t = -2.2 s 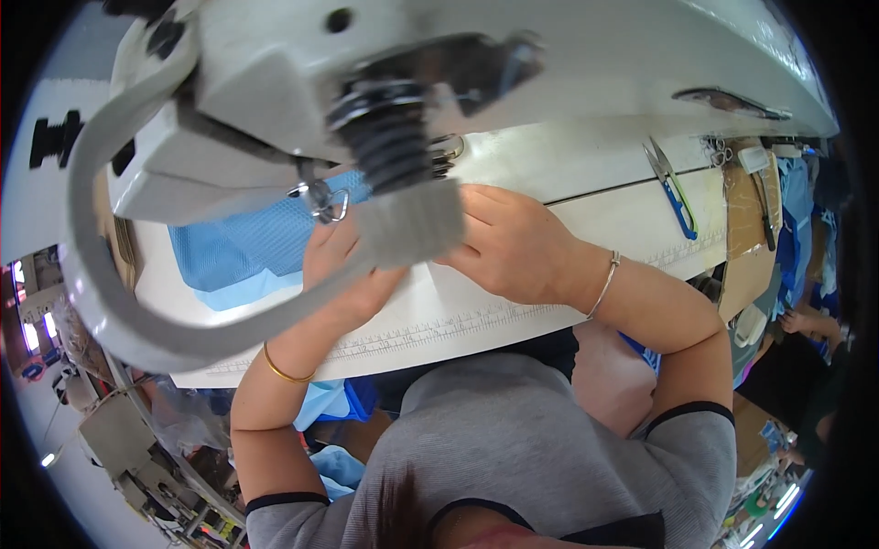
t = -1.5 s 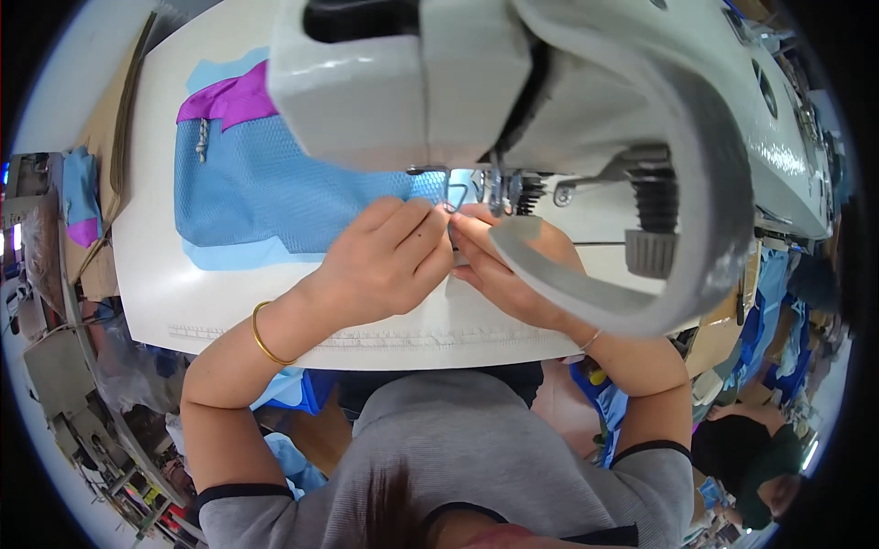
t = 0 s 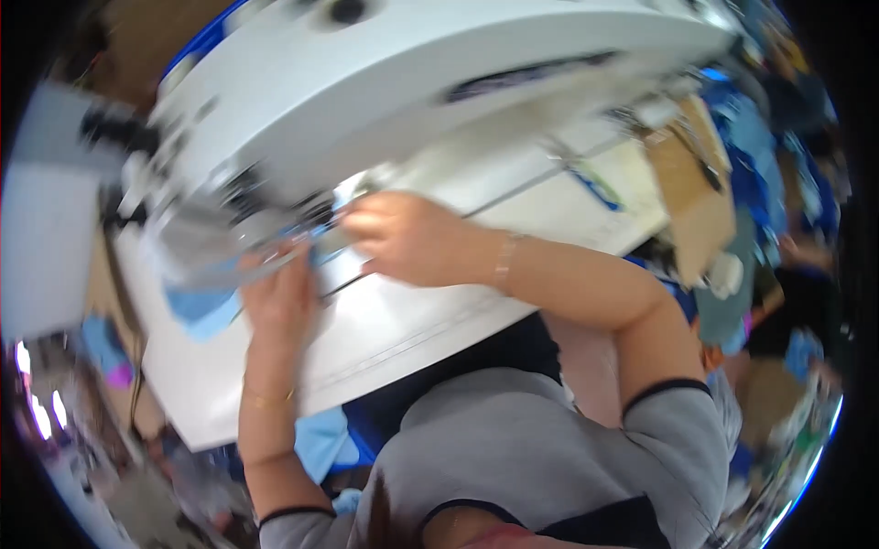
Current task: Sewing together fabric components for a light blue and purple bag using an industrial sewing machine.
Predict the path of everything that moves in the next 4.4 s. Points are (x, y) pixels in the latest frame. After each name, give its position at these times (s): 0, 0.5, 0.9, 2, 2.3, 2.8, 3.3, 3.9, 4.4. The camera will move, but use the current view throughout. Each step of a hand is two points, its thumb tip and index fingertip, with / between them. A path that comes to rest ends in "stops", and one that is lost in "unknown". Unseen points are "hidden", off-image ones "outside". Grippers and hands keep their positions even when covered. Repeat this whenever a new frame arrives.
light blue and purple mesh bag panel: (213, 299) (207, 298) (206, 278) (270, 218) (286, 215) (287, 214) (209, 290) (216, 250) (222, 244)
left hand: (298, 262)/(296, 246) (326, 250)/(317, 232) (300, 233)/(292, 224) (324, 225)/(293, 231) (328, 227)/(294, 235) (329, 227)/(297, 227) (307, 233)/(297, 225) (329, 240)/(324, 232) (334, 243)/(327, 238)
right hand: (371, 275)/(370, 252) (377, 271)/(362, 238) (340, 264)/(354, 243) (318, 260)/(333, 234) (317, 260)/(328, 232) (318, 261)/(326, 234) (355, 254)/(362, 248) (382, 260)/(383, 247) (383, 259)/(366, 241)

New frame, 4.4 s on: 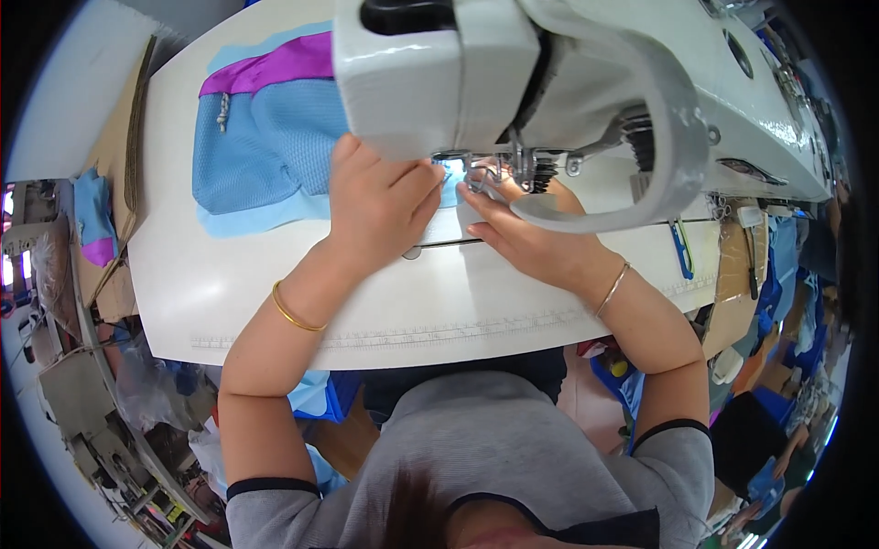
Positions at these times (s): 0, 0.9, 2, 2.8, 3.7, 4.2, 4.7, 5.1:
light blue and purple mesh bag panel: (295, 137) (282, 182) (291, 154) (294, 141) (289, 154) (306, 134) (294, 161) (300, 139)
left hand: (430, 192)/(430, 183) (423, 203)/(439, 181) (425, 195)/(436, 180) (433, 208)/(440, 191) (434, 186)/(431, 170) (440, 191)/(439, 180) (431, 212)/(440, 189) (433, 209)/(441, 191)
right hand: (477, 231)/(471, 205) (473, 238)/(482, 219) (466, 231)/(460, 204) (482, 228)/(467, 210) (477, 240)/(495, 227) (492, 235)/(479, 197) (481, 240)/(490, 228) (481, 239)/(470, 213)

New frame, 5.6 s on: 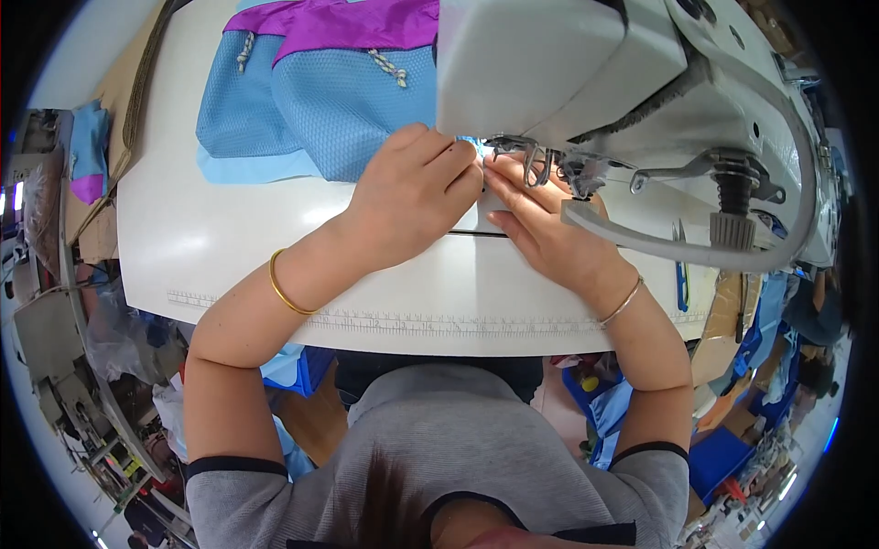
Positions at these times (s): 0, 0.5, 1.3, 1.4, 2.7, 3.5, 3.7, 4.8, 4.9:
light blue and purple mesh bag panel: (330, 93) (331, 92) (334, 89) (332, 91) (338, 202) (403, 285) (392, 275) (385, 271) (386, 268)
left hand: (457, 200)/(463, 182) (458, 183)/(464, 165) (456, 190)/(465, 174) (458, 189)/(470, 171) (405, 132)/(400, 87) (378, 158)/(371, 129) (402, 151)/(411, 119) (444, 150)/(435, 140) (447, 143)/(437, 130)
right hand: (501, 217)/(489, 175) (500, 211)/(489, 163) (499, 211)/(496, 163) (497, 212)/(495, 163) (505, 211)/(515, 211) (499, 391)/(511, 363) (531, 309)/(535, 282) (451, 185)/(449, 213) (444, 188)/(446, 216)

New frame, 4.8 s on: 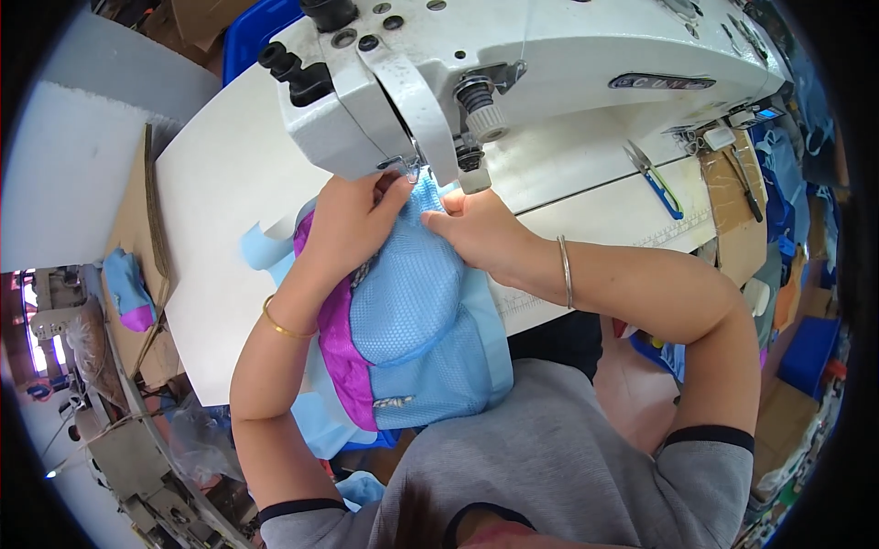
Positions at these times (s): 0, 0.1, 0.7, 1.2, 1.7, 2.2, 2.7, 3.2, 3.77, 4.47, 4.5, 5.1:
left hand: (401, 190)/(394, 186) (403, 183)/(393, 177) (390, 201)/(403, 194) (404, 213)/(406, 189) (398, 229)/(406, 194) (402, 230)/(423, 189) (406, 227)/(425, 187) (414, 227)/(428, 192) (416, 229)/(426, 191) (421, 298)/(442, 273) (418, 298)/(439, 274) (424, 297)/(435, 280)
right hand: (420, 214)/(429, 236) (417, 219)/(429, 240) (420, 213)/(439, 244) (409, 213)/(422, 240) (413, 215)/(425, 244) (439, 268)/(448, 245) (464, 247)/(452, 214) (465, 233)/(452, 197) (477, 238)/(464, 210) (491, 343)/(483, 316) (490, 345)/(481, 314) (478, 356)/(468, 318)

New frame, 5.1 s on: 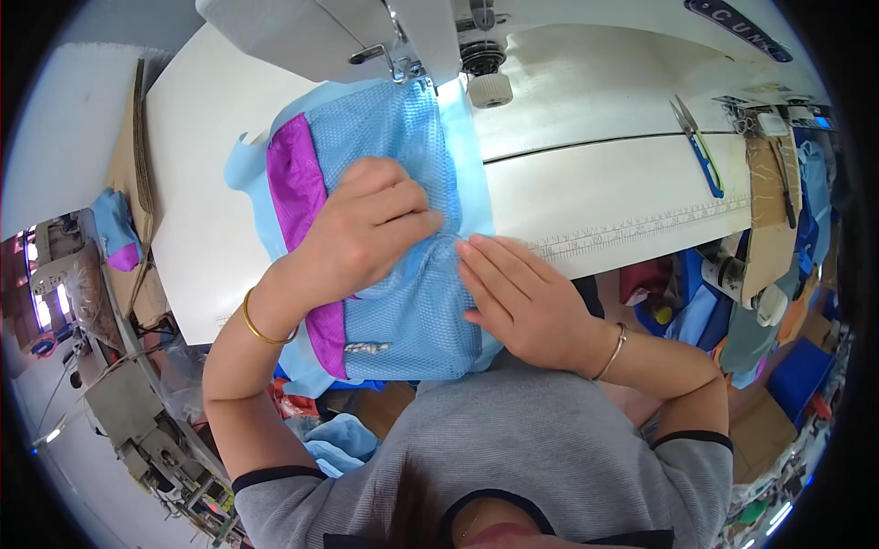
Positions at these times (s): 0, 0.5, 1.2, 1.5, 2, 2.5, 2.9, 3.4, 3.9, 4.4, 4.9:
light blue and purple mesh bag panel: (378, 240) (381, 240) (373, 237) (375, 234) (371, 231) (373, 234) (371, 233) (373, 235) (372, 218) (379, 223) (381, 226)
left hand: (419, 236)/(433, 218) (353, 202)/(340, 170) (409, 222)/(426, 193) (404, 211)/(416, 192) (399, 197)/(414, 160) (424, 185)/(438, 132) (416, 186)/(443, 129) (422, 185)/(445, 129) (422, 173)/(434, 121) (427, 225)/(445, 176) (407, 228)/(421, 162)
right hand: (474, 311)/(467, 266) (445, 222)/(453, 184) (467, 241)/(465, 197) (473, 203)/(492, 204) (431, 180)/(458, 212) (436, 180)/(463, 216) (441, 195)/(468, 229) (476, 253)/(478, 200) (483, 235)/(480, 176) (487, 232)/(484, 187) (490, 244)/(482, 216)

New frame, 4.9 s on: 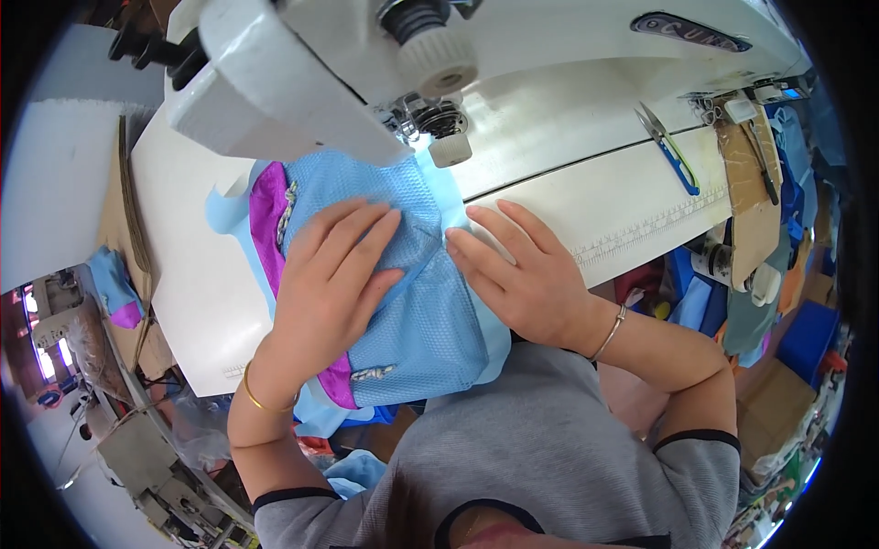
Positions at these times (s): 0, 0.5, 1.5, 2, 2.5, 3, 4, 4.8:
light blue and purple mesh bag panel: (371, 274) (373, 281) (366, 276) (366, 268) (374, 278) (360, 262) (363, 250) (364, 251)
left hand: (395, 274)/(400, 212) (397, 261)/(432, 224) (413, 253)/(411, 217) (413, 239)/(420, 199) (415, 246)/(421, 209) (421, 242)/(424, 199) (396, 220)/(409, 188) (394, 210)/(409, 195)
right hand: (477, 278)/(466, 253) (476, 281)/(462, 250) (423, 216)/(440, 249) (425, 212)/(445, 237) (427, 221)/(450, 244) (462, 258)/(446, 216) (465, 220)/(453, 199) (457, 216)/(451, 200)

